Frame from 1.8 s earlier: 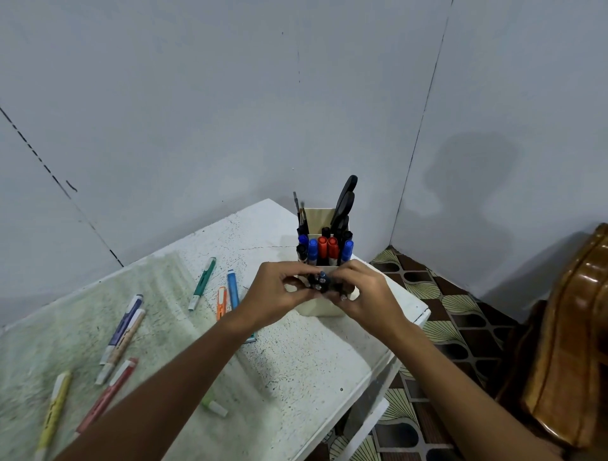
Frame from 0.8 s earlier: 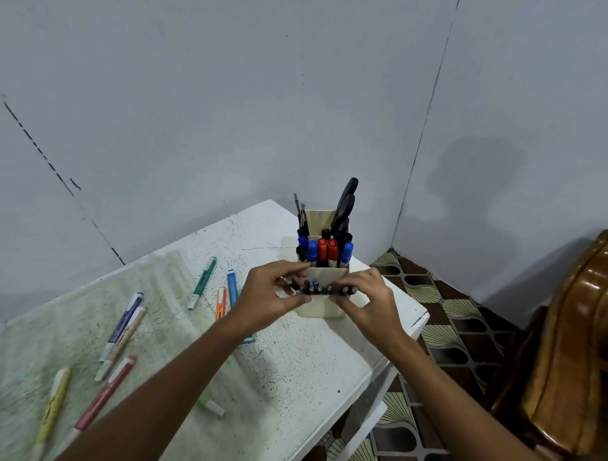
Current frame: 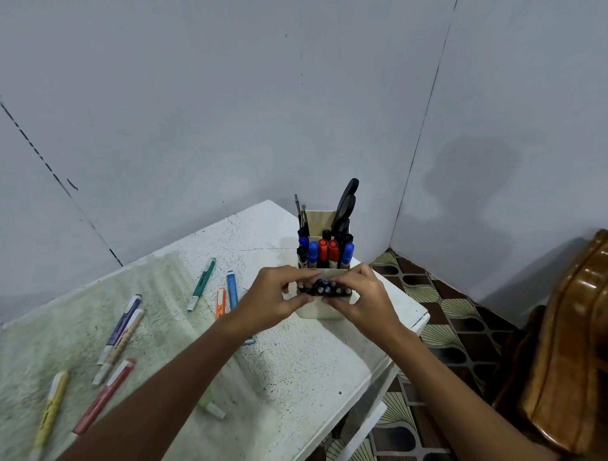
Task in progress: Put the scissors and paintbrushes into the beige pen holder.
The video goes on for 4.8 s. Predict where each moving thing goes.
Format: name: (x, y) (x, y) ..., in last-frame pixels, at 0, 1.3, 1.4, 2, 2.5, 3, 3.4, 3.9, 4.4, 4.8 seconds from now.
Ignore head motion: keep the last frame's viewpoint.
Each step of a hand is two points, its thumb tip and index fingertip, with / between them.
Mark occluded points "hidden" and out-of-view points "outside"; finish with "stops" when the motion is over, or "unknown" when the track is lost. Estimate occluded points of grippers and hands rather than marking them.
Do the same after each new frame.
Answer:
left hand: (313, 297)/(321, 265) (322, 299)/(326, 279) (322, 300)/(319, 284) (301, 289)/(298, 271) (297, 281)/(307, 267) (307, 293)/(316, 275) (311, 299)/(316, 273) (308, 299)/(310, 282) (311, 297)/(312, 281) (314, 301)/(315, 276)

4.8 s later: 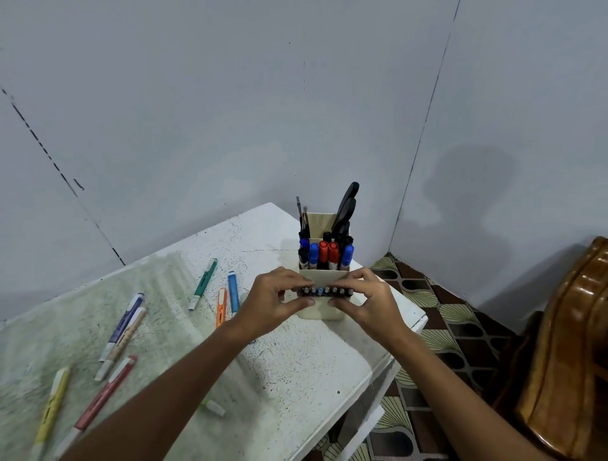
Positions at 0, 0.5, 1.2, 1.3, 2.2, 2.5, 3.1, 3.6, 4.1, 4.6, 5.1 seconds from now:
beige pen holder: (323, 271) (324, 272) (306, 256) (294, 249) (78, 267) (50, 282) (49, 296) (42, 296) stops
bunch of black pens: (324, 291) (44, 316) stops
thin paintbrush: (300, 211) (300, 211) (300, 211) (300, 211) (300, 211) (300, 211) (300, 211) (300, 211) (152, 234) outside outside
short thin paintbrush: (306, 219) (306, 219) (306, 219) (306, 219) (306, 219) (306, 219) (306, 219) (23, 243) outside outside outside
left hand: (314, 301)/(315, 277) (320, 310)/(303, 253) (300, 292)/(285, 241) (288, 286)/(271, 234) (91, 309)/(49, 263) (61, 327)/(19, 281) (60, 342)/(28, 296) outside (4, 240)/(14, 218) outside outside
right hand: (331, 300)/(329, 279) (328, 309)/(352, 252) (312, 296)/(317, 243) (301, 289)/(304, 236) (112, 308)/(91, 252) (81, 323)/(62, 268) (83, 333)/(61, 272) (44, 234)/(41, 228) (40, 234)/(25, 233) (46, 236)/(7, 231) (65, 236)/(30, 232)

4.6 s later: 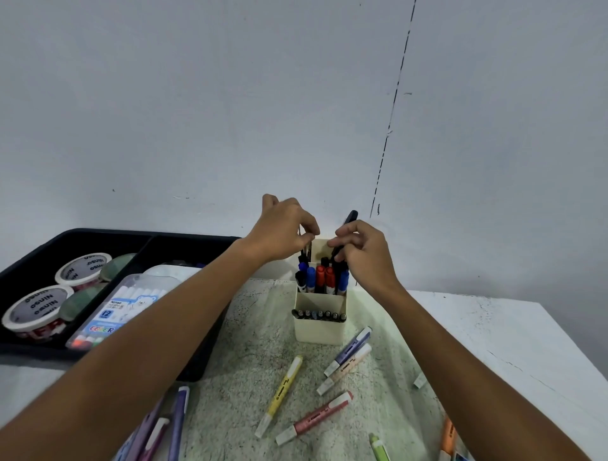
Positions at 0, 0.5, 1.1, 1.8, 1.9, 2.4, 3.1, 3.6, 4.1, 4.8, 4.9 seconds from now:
thin paintbrush: (304, 251) (301, 241) hidden hidden hidden hidden hidden (305, 255) (290, 242) stops
short thin paintbrush: (310, 249) (305, 243) hidden hidden hidden hidden hidden (308, 256) (295, 247) stops
left hand: (315, 228)/(320, 228) (307, 229)/(314, 219) (329, 244)/(332, 236) (324, 246)/(330, 232) (323, 248)/(333, 227) (322, 249)/(336, 218) (320, 244)/(337, 218) (305, 236)/(313, 243) (317, 239)/(321, 224) (314, 338)/(305, 300) (309, 330)/(303, 298)
right hand: (353, 251)/(339, 238) (362, 257)/(350, 245) (364, 259)/(352, 244) (353, 258)/(341, 248) (353, 266)/(339, 249) (347, 265)/(340, 253) (345, 269)/(338, 248) (359, 265)/(352, 252) (366, 272)/(359, 260) (329, 337)/(339, 292) (331, 334)/(341, 292)

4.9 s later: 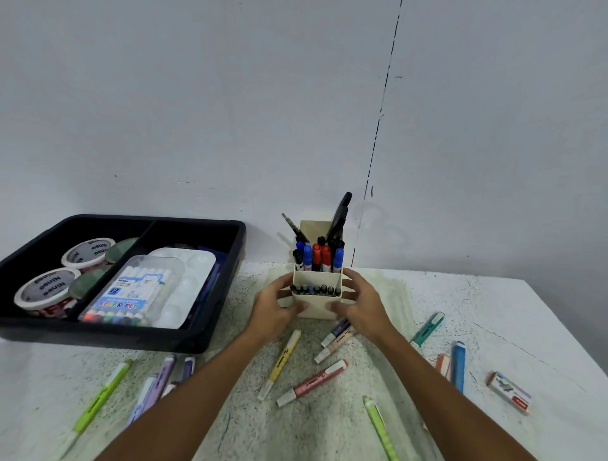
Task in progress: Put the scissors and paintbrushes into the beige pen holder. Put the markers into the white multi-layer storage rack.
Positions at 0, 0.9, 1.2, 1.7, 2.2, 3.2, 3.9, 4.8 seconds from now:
beige pen holder: (317, 272) (305, 269) stops
white multi-layer storage rack: hidden outside outside outside outside outside (150, 383) (433, 248)
left hand: (306, 304)/(300, 276) (257, 381)/(245, 348) (48, 452)/(38, 415) outside outside outside (134, 410)/(127, 284) (448, 259)/(427, 209)
right hand: (327, 308)/(336, 270) (285, 357)/(285, 340) (116, 416)/(113, 389) outside outside outside/(45, 292) (143, 395)/(181, 304) (437, 266)/(435, 211)

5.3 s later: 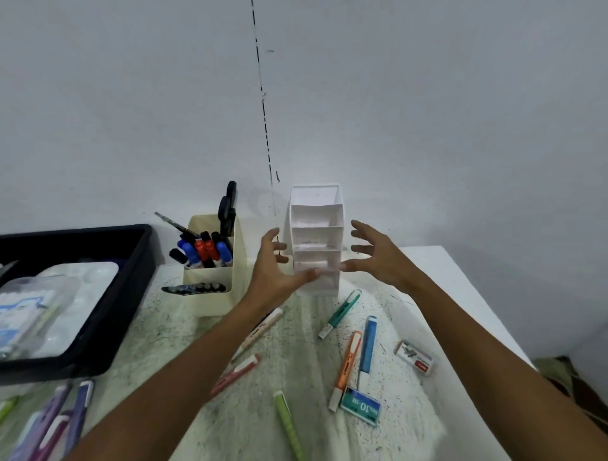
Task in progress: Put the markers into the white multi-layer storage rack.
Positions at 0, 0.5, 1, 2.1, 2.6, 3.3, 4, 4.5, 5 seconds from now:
teal marker: (340, 314) (346, 308) (342, 307) (300, 143) (324, 200) stops
blue marker: (367, 351) (365, 357) (372, 332) (344, 137) (338, 197) stops
orange marker: (346, 369) (346, 369) (346, 369) (346, 369) (346, 369) (345, 371) (320, 284) (316, 162) (313, 197)
lime green marker: (289, 427) (289, 427) (289, 427) (289, 427) (289, 427) (289, 427) (275, 302) (286, 171) (297, 196)
left hand: (321, 268)/(283, 229) (342, 314)/(344, 310) (344, 323)/(346, 260) (306, 152)/(289, 129) (325, 207)/(325, 191) (299, 399)/(284, 368) (283, 287)/(273, 272) (292, 169)/(288, 155) (298, 206)/(296, 181)
right hand: (337, 268)/(348, 223) (355, 317)/(370, 316) (375, 296)/(369, 293) (367, 121)/(359, 102) (347, 197)/(336, 183) (337, 338)/(351, 312) (310, 286)/(324, 279) (316, 160)/(313, 152) (303, 203)/(309, 168)

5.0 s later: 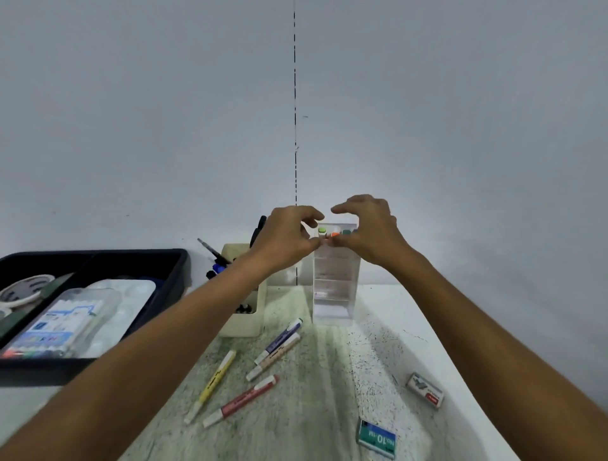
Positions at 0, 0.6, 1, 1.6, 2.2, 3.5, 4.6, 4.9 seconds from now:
red-pink marker: (240, 400) (257, 386) (263, 370) (333, 241) (343, 251) stops
peach marker: (274, 356) (278, 351) (299, 348) (385, 243) (372, 248) (359, 256) stops
yellow marker: (211, 385) (211, 385) (211, 385) (211, 385) hidden (225, 365) (284, 363) (281, 349)
purple marker: (278, 341) (278, 341) (278, 341) (278, 341) (278, 341) (278, 341) (303, 361) (297, 356)
left hand: (323, 240)/(322, 219) (276, 378)/(258, 390) (279, 371)/(278, 358) (346, 254)/(338, 242) (350, 257)/(343, 245) (229, 372)/(230, 362) (291, 347)/(289, 320) (289, 331)/(287, 303)
right hand: (327, 238)/(333, 209) (293, 338)/(283, 329) (303, 351)/(303, 346) (383, 247)/(391, 240) (365, 254)/(370, 245) (295, 339)/(291, 317) (318, 371)/(322, 356) (321, 353)/(323, 351)

